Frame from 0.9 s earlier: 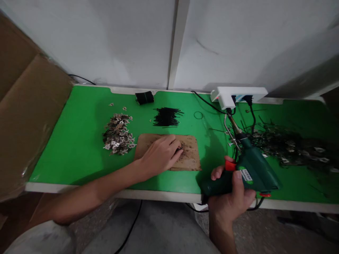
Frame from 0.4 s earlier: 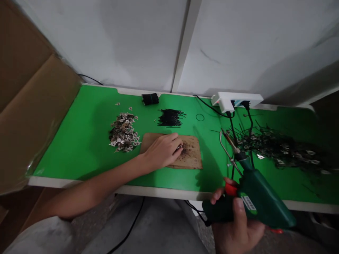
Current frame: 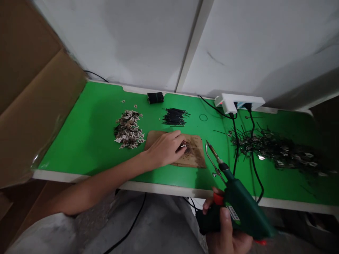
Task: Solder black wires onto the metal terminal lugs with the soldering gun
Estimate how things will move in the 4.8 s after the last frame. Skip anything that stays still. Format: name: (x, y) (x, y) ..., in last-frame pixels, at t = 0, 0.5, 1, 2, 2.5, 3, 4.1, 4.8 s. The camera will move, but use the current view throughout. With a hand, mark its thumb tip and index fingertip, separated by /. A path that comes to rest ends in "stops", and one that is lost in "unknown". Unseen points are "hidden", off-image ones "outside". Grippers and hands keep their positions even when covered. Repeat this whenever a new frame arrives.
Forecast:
green soldering gun: (242, 207) (213, 198) (212, 198) (218, 193) (218, 192) (218, 192) (230, 215) (279, 190)
small metal terminal lug: (184, 145) (184, 146) (184, 146) (184, 146) (184, 146) (184, 146) (184, 147) (207, 146)
short black wire: hidden hidden (179, 142) (180, 145) (179, 146) (180, 146) (180, 146) (202, 141)
left hand: (183, 146)/(182, 143) (175, 142)/(172, 145) (173, 144)/(173, 147) (175, 147)/(172, 150) (174, 145)/(172, 149) (174, 146)/(172, 149) (175, 146)/(173, 149) (224, 137)/(220, 140)
right hand: (224, 205)/(223, 198) (195, 199)/(194, 194) (194, 199)/(190, 193) (203, 194)/(200, 196) (203, 191)/(199, 192) (204, 193)/(198, 191) (209, 208)/(208, 203) (253, 196)/(263, 188)

